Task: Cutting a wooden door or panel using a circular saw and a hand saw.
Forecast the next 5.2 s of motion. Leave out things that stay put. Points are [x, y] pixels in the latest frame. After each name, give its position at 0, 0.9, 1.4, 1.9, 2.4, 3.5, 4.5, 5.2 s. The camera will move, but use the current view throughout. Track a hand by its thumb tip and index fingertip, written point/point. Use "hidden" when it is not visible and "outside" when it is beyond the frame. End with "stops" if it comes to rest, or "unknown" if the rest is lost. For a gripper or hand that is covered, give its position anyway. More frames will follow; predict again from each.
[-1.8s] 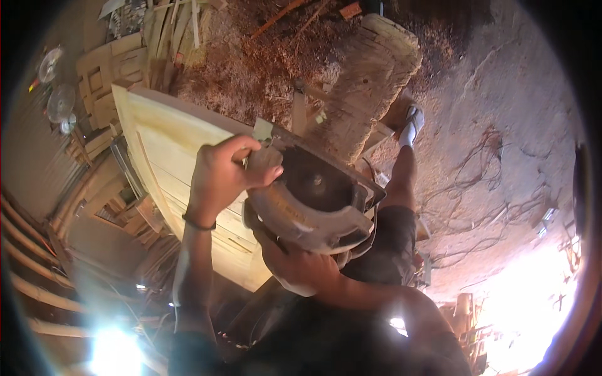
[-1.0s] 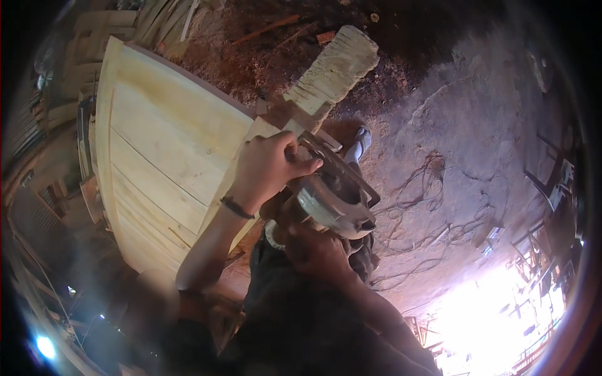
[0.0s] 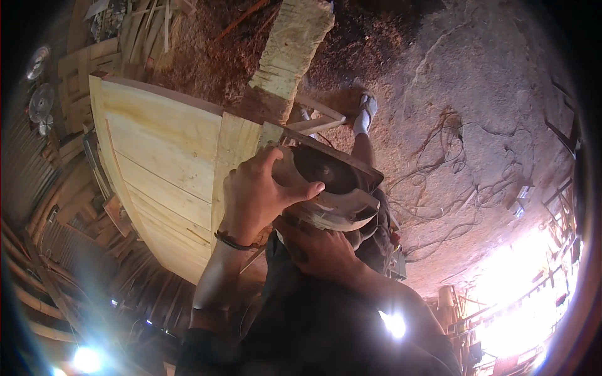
circular saw: [325, 190] [320, 190] [317, 189] [316, 188] [314, 189] [308, 187] [303, 185] [299, 183]
left hand: [317, 185]/[278, 159] [296, 172]/[264, 156] [294, 172]/[259, 160] [291, 173]/[257, 161] unknown
right hand: [294, 246]/[278, 219] [290, 249]/[267, 215] [287, 246]/[266, 215] [287, 247]/[266, 216] [287, 248]/[265, 215] [282, 247]/[259, 214] [279, 248]/[256, 214] [275, 244]/[251, 209]

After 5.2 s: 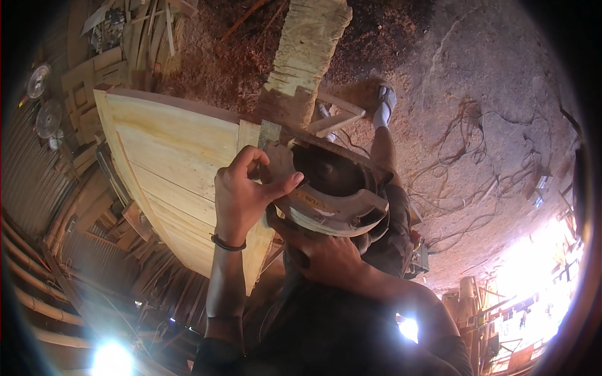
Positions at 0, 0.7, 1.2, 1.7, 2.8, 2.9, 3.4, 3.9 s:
circular saw: [325, 191] [322, 188] [318, 186] [309, 186] [297, 182] [299, 181] [293, 182] [292, 179]
left hand: [297, 174]/[262, 168] [292, 170]/[256, 165] [287, 168]/[251, 164] [276, 166]/[244, 164] [260, 158]/[234, 158] [258, 158]/[232, 158] [255, 156]/[229, 156] [252, 153]/[226, 156]
right hand: [301, 252]/[276, 220] [299, 251]/[276, 222] [294, 253]/[274, 224] [284, 246]/[260, 215] [273, 242]/[251, 216] [272, 241]/[250, 216] [270, 244]/[246, 214] [270, 241]/[241, 211]

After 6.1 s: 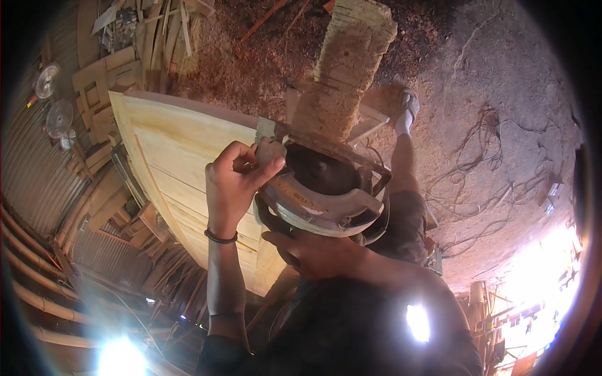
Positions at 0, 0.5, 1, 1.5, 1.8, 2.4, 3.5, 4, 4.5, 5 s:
circular saw: [320, 190] [316, 187] [313, 185] [309, 184] [307, 183] [301, 180] [250, 163] [244, 161] [242, 163] [235, 154]
left hand: [277, 158]/[252, 162] [271, 157]/[247, 161] [268, 154]/[244, 158] [263, 152]/[240, 155] [260, 151]/[239, 152] [253, 147]/[233, 150] [199, 129]/[185, 134] [198, 124]/[183, 131] [204, 124]/[187, 130] [210, 132]/[188, 133]
right hand: [297, 255]/[270, 232] [287, 254]/[264, 233] [283, 252]/[259, 233] [279, 248]/[256, 231] [277, 248]/[253, 230] [279, 246]/[249, 227] [224, 222]/[205, 209] [225, 216]/[206, 189] [260, 228]/[255, 211] [252, 232]/[247, 216]

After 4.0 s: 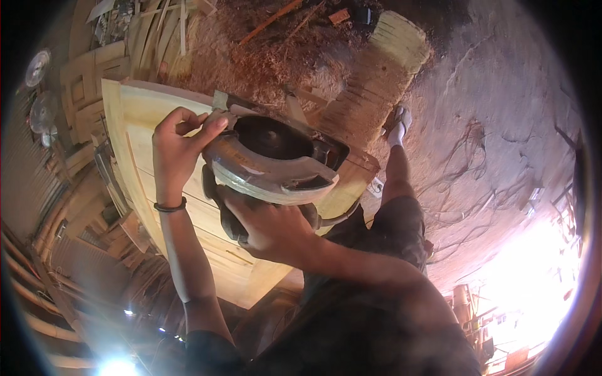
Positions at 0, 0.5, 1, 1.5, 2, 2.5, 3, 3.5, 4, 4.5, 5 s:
circular saw: [271, 164] [203, 162] [203, 136] [179, 153] [273, 191] [260, 266] [256, 234] [256, 234] [256, 235] [253, 238] [253, 257]
left hand: [220, 119]/[199, 126] [234, 119]/[207, 125] [240, 128]/[209, 128] [215, 170]/[210, 166] [210, 150]/[219, 158] [226, 242]/[235, 243] [241, 238]/[234, 231] [229, 242]/[229, 227] [225, 240]/[227, 224] [227, 226]/[237, 222] [226, 251]/[230, 241]
right hand: [245, 226]/[226, 194] [281, 238]/[276, 220] [277, 242]/[273, 225] [273, 238]/[264, 217] [276, 224]/[275, 210] [296, 252]/[284, 243] [334, 216]/[340, 199] [349, 144]/[365, 136] [347, 137]/[353, 129] [357, 114]/[360, 117] [440, 183]/[439, 184]

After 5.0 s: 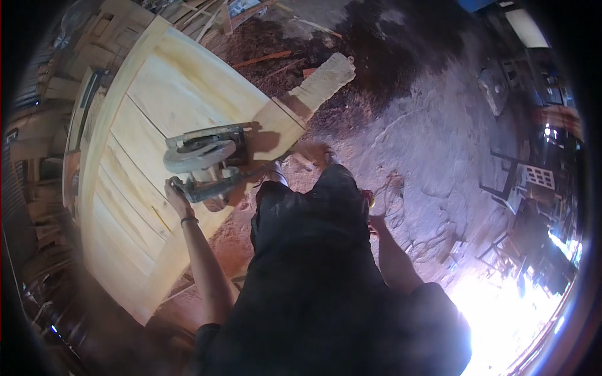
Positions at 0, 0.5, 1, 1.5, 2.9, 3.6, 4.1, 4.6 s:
circular saw: [205, 164] [218, 149] stops
left hand: [169, 179]/[175, 176] [243, 225]/[238, 225] [323, 275]/[323, 272] [326, 254]/[328, 251] [413, 254]/[414, 252] [301, 316]/[301, 313] [370, 289]/[372, 284] [288, 328]/[290, 324]
right hand: [365, 215]/[363, 217] [414, 166]/[412, 166] [385, 156]/[386, 158] [416, 151]/[416, 154] [372, 183]/[374, 182] [297, 217]/[296, 214] [251, 256]/[251, 251] [234, 295]/[228, 298]

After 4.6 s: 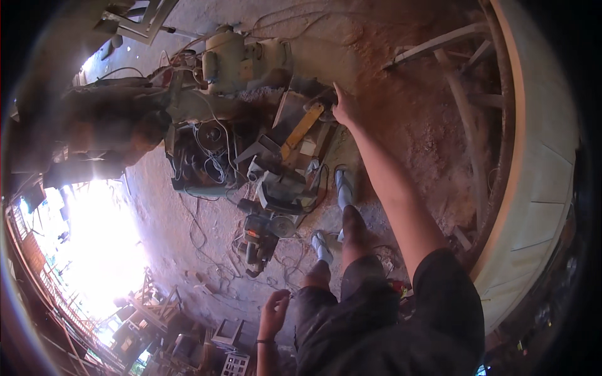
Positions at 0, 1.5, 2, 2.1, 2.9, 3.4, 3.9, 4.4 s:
hand saw: [303, 102] [349, 336] [343, 345] [347, 357] outside [387, 375] outside [400, 374]
left hand: [286, 297]/[287, 292] [262, 280]/[261, 275] [316, 269]/[316, 264] [336, 279]/[343, 275] [412, 339]/[421, 338] [405, 343]/[415, 342] stops
right hand: [336, 103]/[335, 82] [355, 320]/[352, 319] [340, 337]/[337, 334] [342, 352]/[341, 348] [374, 371]/[374, 369] outside [395, 361]/[394, 357] [394, 356]/[392, 353]

